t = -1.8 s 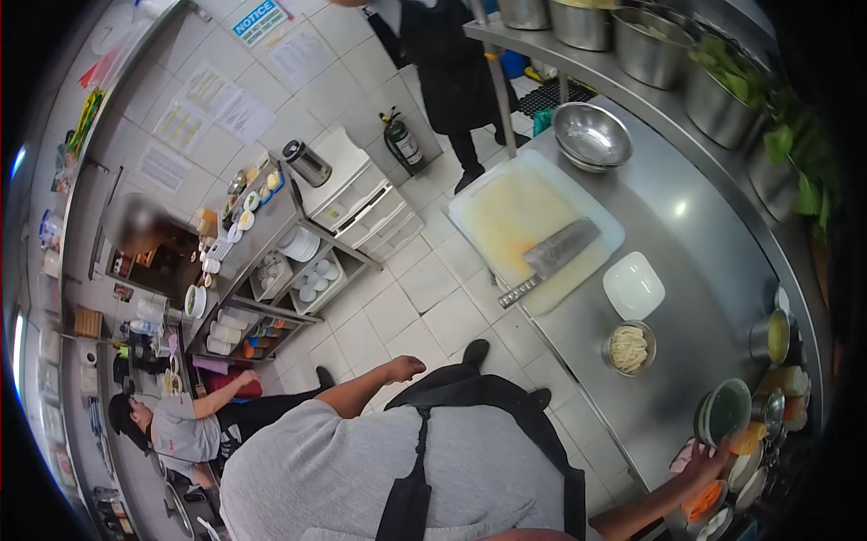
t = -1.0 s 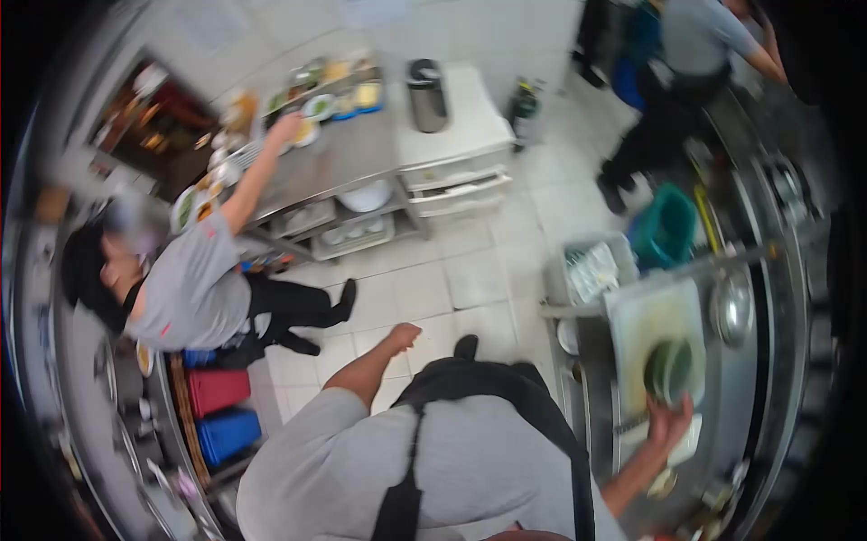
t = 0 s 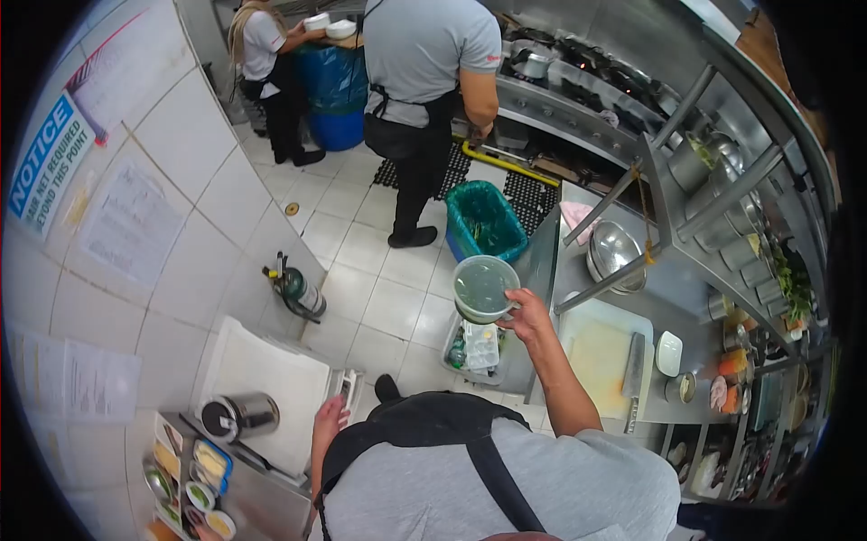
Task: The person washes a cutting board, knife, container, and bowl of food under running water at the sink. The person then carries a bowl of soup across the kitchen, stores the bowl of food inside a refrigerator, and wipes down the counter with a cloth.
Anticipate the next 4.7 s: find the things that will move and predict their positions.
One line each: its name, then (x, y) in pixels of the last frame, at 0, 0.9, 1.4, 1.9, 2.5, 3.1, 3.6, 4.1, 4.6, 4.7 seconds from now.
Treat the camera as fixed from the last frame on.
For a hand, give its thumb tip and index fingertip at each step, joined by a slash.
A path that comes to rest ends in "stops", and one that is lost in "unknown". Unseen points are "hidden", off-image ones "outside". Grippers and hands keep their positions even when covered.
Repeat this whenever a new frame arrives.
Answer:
clear round plastic container: (485, 288) (411, 217) (372, 147) (347, 106) (347, 80) (336, 72) (344, 61) (369, 55) (400, 30) (407, 24)
left hand: (338, 400)/(342, 397) (374, 195)/(388, 207) (351, 141)/(364, 147) (333, 101)/(342, 104) (335, 75)/(344, 78) (325, 66)/(331, 71) (335, 58)/(341, 62) (360, 51)/(365, 56) (392, 26)/(397, 30) (398, 20)/(403, 24)
right hand: (509, 292)/(510, 291) (433, 216)/(438, 220) (393, 139)/(396, 148) (484, 256)/(482, 263) (456, 146)/(457, 154) (454, 162)/(452, 170) (434, 132)/(432, 140) (425, 132)/(423, 141) (419, 65)/(422, 77) (412, 36)/(412, 47)

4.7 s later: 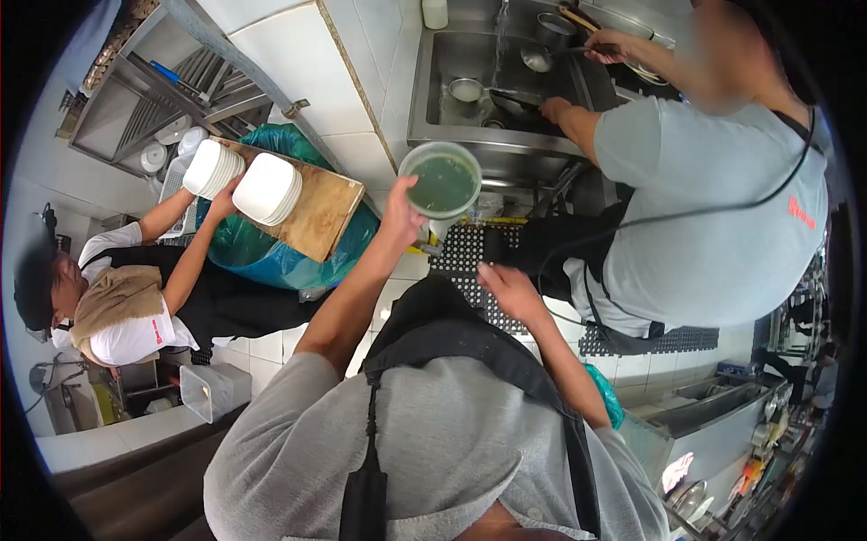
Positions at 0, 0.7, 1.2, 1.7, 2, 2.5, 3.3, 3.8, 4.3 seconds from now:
clear round plastic container: (440, 181) (477, 73) (482, 63) (478, 96) (480, 105) (480, 111) (481, 126) stops
left hand: (411, 174)/(426, 172) (457, 66)/(464, 72) (473, 50)/(475, 54) (468, 83)/(471, 87) (470, 96)/(471, 99) (470, 102)/(472, 107) (474, 112)/(466, 117) (471, 110)/(468, 110) (475, 111)/(469, 110)
right hand: (485, 268)/(485, 280) (498, 56)/(505, 62) (505, 55)/(514, 55) (495, 97)/(502, 97) (489, 110)/(493, 121) (490, 115)/(491, 122) (491, 140)/(496, 145) (493, 141)/(497, 139) (490, 124)/(497, 124)

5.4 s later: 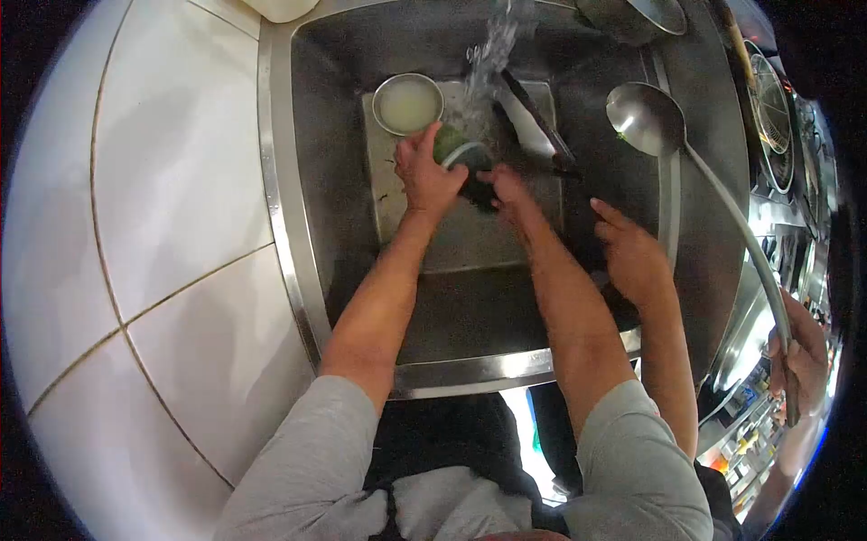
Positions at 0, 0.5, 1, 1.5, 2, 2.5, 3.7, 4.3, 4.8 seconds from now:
clear round plastic container: (461, 157) (462, 144) (440, 162) (488, 126) (512, 81) (484, 132) (523, 296) (423, 514) (443, 524)
left hand: (455, 166)/(434, 125) (464, 168)/(454, 119) (434, 165)/(401, 127) (437, 109)/(481, 106) (473, 53)/(518, 39) (420, 6)/(440, 51) (442, 75)/outside (411, 533)/(367, 491) (435, 523)/(438, 501)
right hand: (478, 176)/(483, 178) (474, 169)/(476, 166) (471, 145)/(479, 141) (489, 102)/(498, 84) (499, 48)/(505, 25) (512, 120)/(480, 112) (518, 279)/(486, 270) (447, 478)/(447, 464) (478, 505)/(478, 494)

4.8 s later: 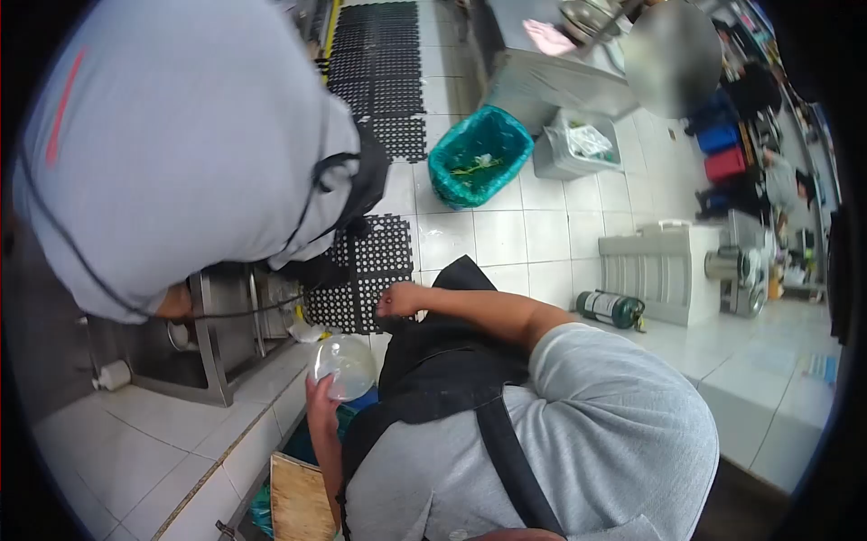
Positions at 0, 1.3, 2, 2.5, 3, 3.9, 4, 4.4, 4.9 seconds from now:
clear round plastic container: (341, 368) (606, 127) (679, 105) hidden hidden hidden hidden hidden hidden
left hand: (328, 377)/(322, 364) (581, 141)/(566, 149) (695, 125)/(686, 126) (689, 71)/(683, 73) (668, 42)/(663, 36) (649, 14)/(640, 12) (647, 13)/(639, 13) (640, 7)/(633, 8) (618, 0)/(609, 0)
right hand: (378, 315)/(383, 309) (660, 293)/(659, 298) (721, 162)/(718, 162) (700, 139)/(699, 142) (691, 119)/(689, 123) (673, 18)/(668, 18) (664, 2)/(659, 2) outside outside

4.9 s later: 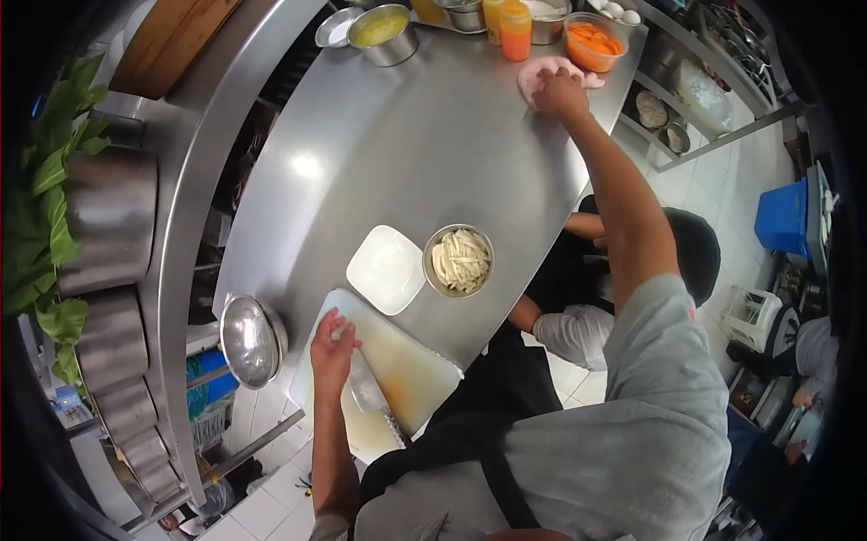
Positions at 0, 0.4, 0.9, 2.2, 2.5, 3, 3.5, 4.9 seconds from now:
white square dish: (386, 269) (386, 270) (323, 276) (324, 385) (344, 398) (491, 463) (665, 509) (361, 222)
small metal bowl of pale food strips: (459, 260) (459, 260) (459, 260) (462, 262) (485, 337) (568, 465) (643, 498) (663, 417)
pink cloth: (553, 80) (477, 112) (338, 170) (406, 291) stops
left hand: (353, 327)/(343, 312) (357, 282)/(353, 285) (301, 297)/(307, 294) (308, 403)/(313, 400) (321, 411)/(327, 403) (455, 464)/(467, 457) (663, 510)/(665, 504) (351, 250)/(360, 250)
right hand: (539, 97)/(545, 73) (454, 130)/(455, 101) (331, 196)/(327, 181) (491, 268)/(502, 271) (518, 342)/(526, 343) (588, 472)/(591, 468) (650, 507)/(647, 508) (675, 424)/(673, 433)

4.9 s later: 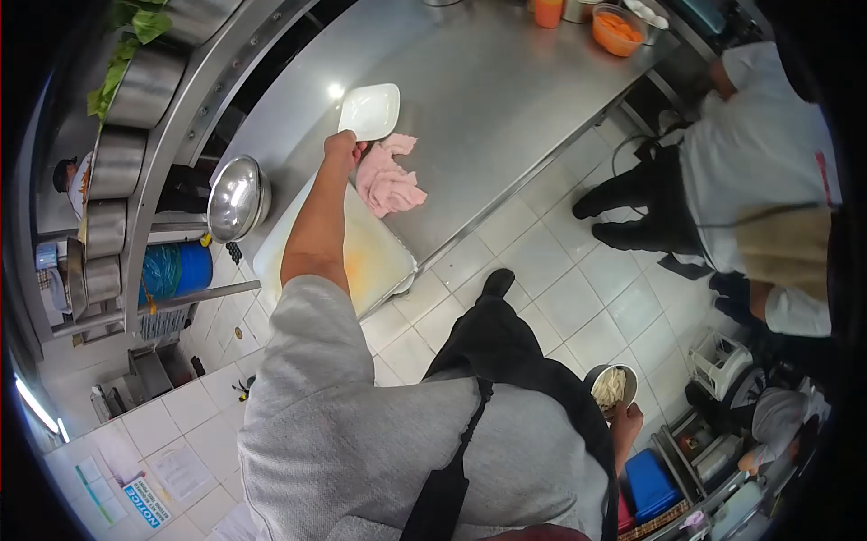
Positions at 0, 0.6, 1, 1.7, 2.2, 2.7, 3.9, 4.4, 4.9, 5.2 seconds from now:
small metal bowl of pale food strips: (611, 388) (615, 350) (611, 353) (654, 370) (707, 372) (722, 360) (778, 320) (804, 241) (795, 215) (792, 209)
pink cloth: (389, 177) (440, 193) (519, 143) (527, 126) (587, 90) (547, 71) (547, 71) (547, 71) (547, 71) hidden
left hand: (353, 132)/(361, 134) (447, 206)/(441, 185) (529, 148)/(524, 130) (558, 136)/(552, 114) (652, 137)/(655, 108) (611, 149)/(608, 147) (804, 260)/(795, 259) (813, 230)/(806, 231) (805, 209)/(801, 213) (804, 204)/(799, 208)
right hand: (623, 403)/(618, 413) (632, 365)/(634, 378) (626, 368)/(628, 380) (665, 390)/(662, 397) (712, 395)/(705, 398) (728, 379)/(721, 384) (783, 335)/(777, 340) (815, 257)/(810, 263) (816, 244)/(804, 249) (791, 281)/(782, 288)

